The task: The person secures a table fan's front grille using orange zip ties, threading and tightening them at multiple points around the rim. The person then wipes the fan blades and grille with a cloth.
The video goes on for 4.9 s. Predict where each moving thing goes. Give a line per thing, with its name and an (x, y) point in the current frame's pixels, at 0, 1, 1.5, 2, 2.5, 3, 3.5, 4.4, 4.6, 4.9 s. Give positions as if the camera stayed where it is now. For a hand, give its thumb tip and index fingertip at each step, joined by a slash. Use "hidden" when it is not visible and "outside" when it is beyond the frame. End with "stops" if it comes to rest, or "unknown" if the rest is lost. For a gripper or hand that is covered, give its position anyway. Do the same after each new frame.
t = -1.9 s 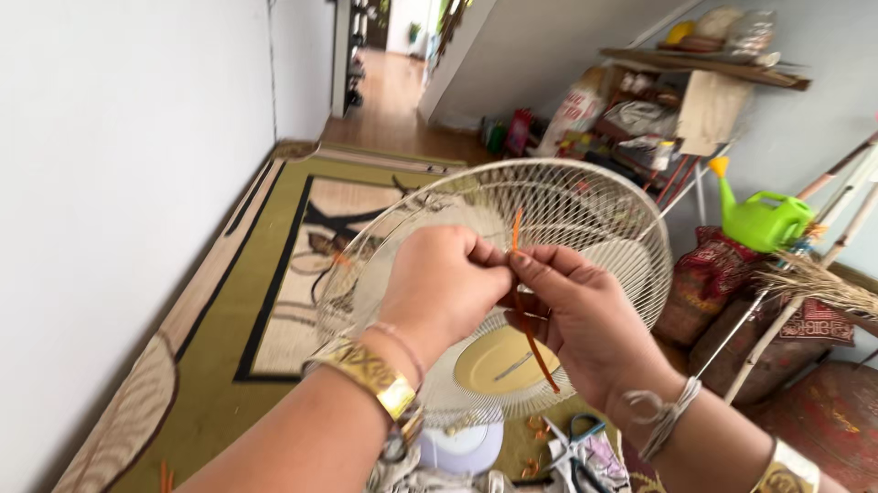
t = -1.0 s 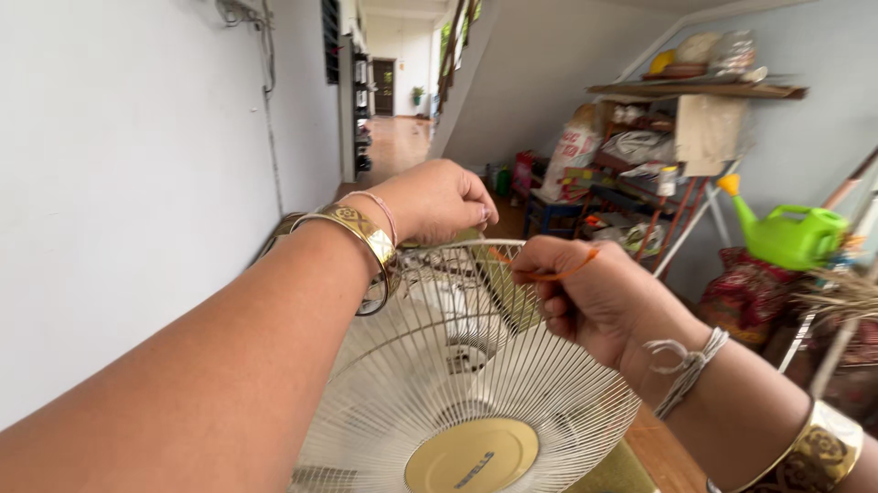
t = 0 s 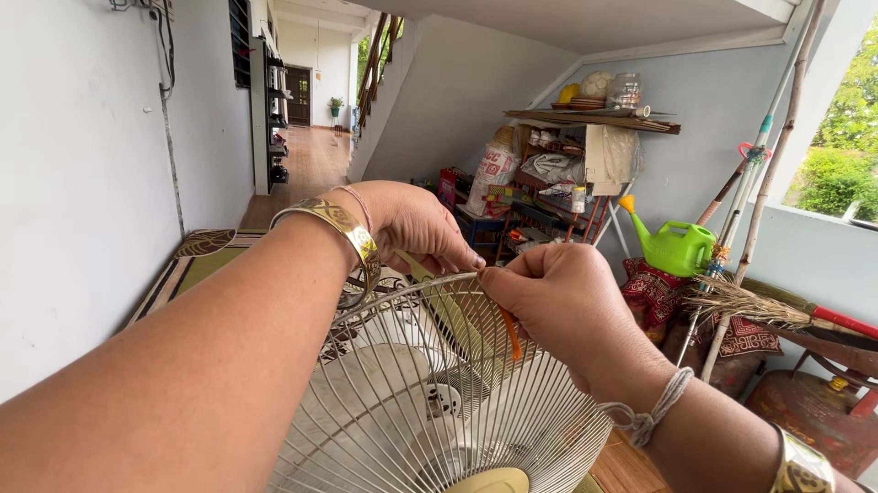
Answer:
orange zip tie: (508, 323) (482, 277) (482, 249) (475, 241) (486, 251) (489, 258) (483, 269) (471, 276) (473, 266) (476, 269)
left hand: (479, 266)/(461, 271) (463, 212)/(463, 220) (459, 203)/(461, 209) (472, 210)/(467, 210) (472, 237)/(463, 233) (483, 270)/(487, 257) (478, 268)/(465, 271) (449, 250)/(422, 275) (464, 230)/(445, 257) (487, 252)/(466, 264)
right hand: (484, 273)/(496, 303) (502, 273)/(490, 265) (491, 251)/(482, 252) (487, 245)/(479, 253) (486, 243)/(476, 264) (497, 248)/(488, 253) (501, 255)/(495, 241) (507, 297)/(515, 300) (510, 295)/(516, 281) (495, 292)/(487, 274)

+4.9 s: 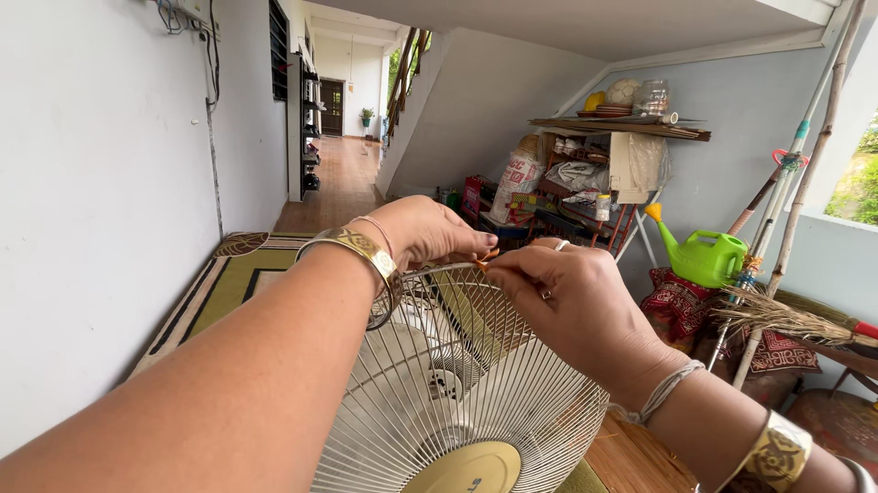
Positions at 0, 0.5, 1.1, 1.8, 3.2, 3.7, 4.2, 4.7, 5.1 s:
orange zip tie: (484, 260) (488, 254) (469, 251) (483, 268) (455, 251) (471, 247) (471, 242) (468, 245) (470, 253)
left hand: (497, 246)/(477, 258) (495, 258)/(481, 257) (479, 250)/(444, 255) (464, 282)/(473, 258) (451, 219)/(439, 231) (453, 233)/(456, 225) (452, 239)/(448, 253) (464, 262)/(455, 258) (454, 262)/(460, 255)
right hand: (498, 278)/(492, 263) (488, 291)/(480, 270) (486, 273)/(483, 273) (503, 258)/(483, 252) (471, 247)/(458, 242) (471, 248)/(468, 254) (478, 242)/(463, 235) (478, 224)/(471, 242) (481, 238)/(470, 249)

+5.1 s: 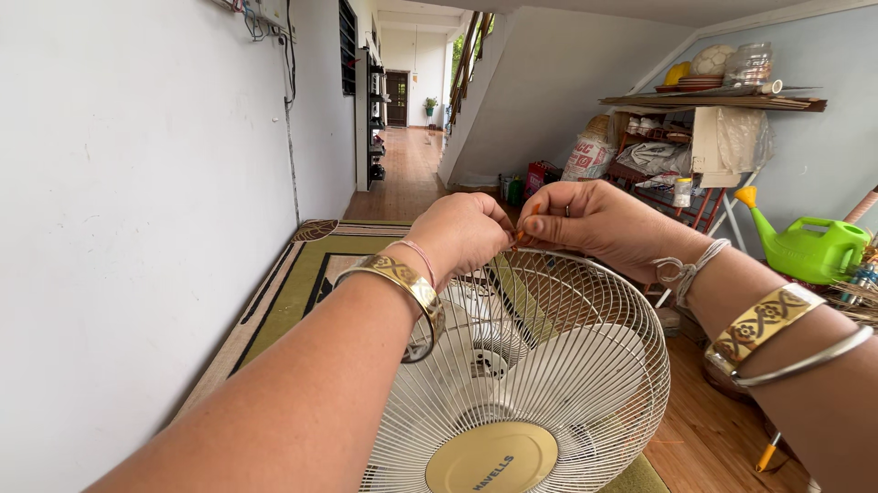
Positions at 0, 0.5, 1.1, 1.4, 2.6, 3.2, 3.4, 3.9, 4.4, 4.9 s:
orange zip tie: (520, 236) (512, 239) (504, 227) (509, 230) (521, 238) (527, 243) (527, 249) (524, 255) stops
left hand: (504, 245)/(510, 238) (499, 246)/(503, 238) (511, 202)/(490, 222) (503, 208)/(477, 230) (528, 223)/(505, 224) (528, 226)/(506, 229) (526, 221)/(504, 223) (519, 224)/(497, 235) (493, 217)/(476, 225) (404, 297)/(359, 271)
right hand: (530, 220)/(519, 231) (522, 242)/(528, 236) (519, 227)/(526, 219) (530, 232)/(535, 232) (536, 255)/(551, 265) (533, 256)/(554, 273) (533, 257)/(552, 273) (539, 267)/(555, 299) (575, 284)/(565, 306) (638, 322)/(631, 290)

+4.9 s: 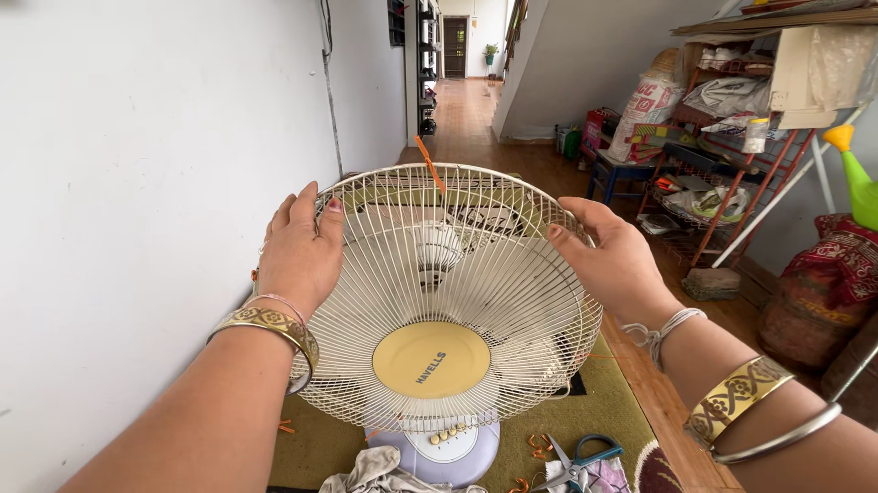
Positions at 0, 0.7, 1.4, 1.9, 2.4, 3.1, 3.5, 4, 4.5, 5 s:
orange zip tie: (432, 168) (432, 168) (447, 139) (443, 141) (409, 152) stops
left hand: (335, 205)/(309, 186) (266, 210)/(277, 201) (457, 134)/(448, 145) (448, 135)/(444, 146) (281, 173)/(296, 164) (273, 269)/(290, 287) (285, 258)/(298, 276) (293, 262)/(300, 281) (294, 254)/(296, 266) (287, 251)/(292, 270)
right hand: (548, 229)/(558, 203) (440, 191)/(450, 168) (446, 155)/(448, 164) (451, 154)/(450, 166) (427, 133)/(418, 112) (247, 273)/(255, 271) (235, 282)/(251, 259) (247, 260)/(259, 259) (252, 272)/(257, 272) (258, 265)/(263, 262)

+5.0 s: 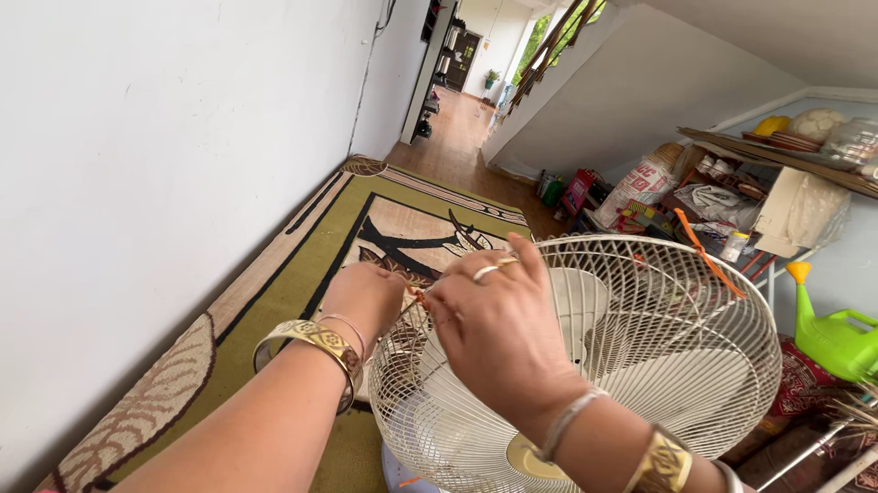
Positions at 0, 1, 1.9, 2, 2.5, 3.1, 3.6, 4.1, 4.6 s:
orange zip tie: (705, 256) (692, 249) (719, 241) (712, 242) (704, 248) (708, 242) (699, 252) (701, 262) (701, 249)
orange zip tie: (417, 293) (437, 308) stops
left hand: (410, 275)/(400, 296) (663, 231)/(634, 235) (705, 228)/(685, 227) (705, 211)/(697, 211) (681, 239)/(671, 241) (680, 254)/(666, 225) (670, 257)/(651, 233) (672, 258)/(657, 238) (678, 224)/(668, 233)
right hand: (440, 304)/(445, 302) (705, 271)/(694, 277) (676, 245)/(671, 251) (680, 239)/(673, 254) (695, 246)/(692, 246) (699, 238)/(684, 247) (699, 248)/(685, 252) (703, 262)/(697, 265) (699, 257)/(711, 258)

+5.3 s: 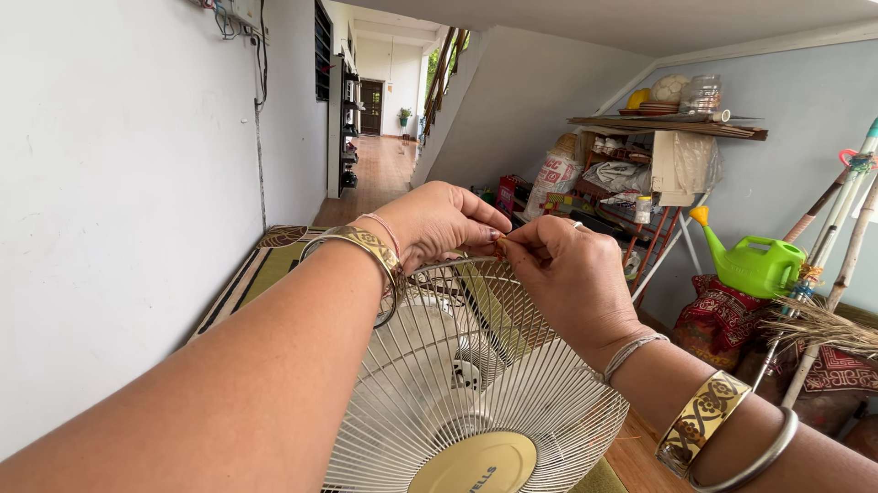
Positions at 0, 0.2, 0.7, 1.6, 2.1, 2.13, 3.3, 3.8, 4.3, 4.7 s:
orange zip tie: (498, 242) (497, 243) (496, 243) (498, 254) (496, 259) (497, 259) (498, 262) (488, 258) (491, 261) (492, 254)
left hand: (497, 237)/(508, 231) (497, 238)/(504, 227) (479, 227)/(478, 210) (505, 264)/(484, 268) (493, 266)/(480, 271) (494, 266)/(480, 272) (496, 277)/(483, 280) (496, 271)/(480, 277) stops
right hand: (506, 250)/(519, 244) (508, 250)/(521, 244) (514, 251)/(523, 254) (503, 259)/(485, 261) (507, 260)/(492, 259) (507, 259)/(490, 258) (505, 265)/(491, 270) (496, 257)/(486, 267) (501, 264)/(499, 271) (495, 254)/(493, 257)

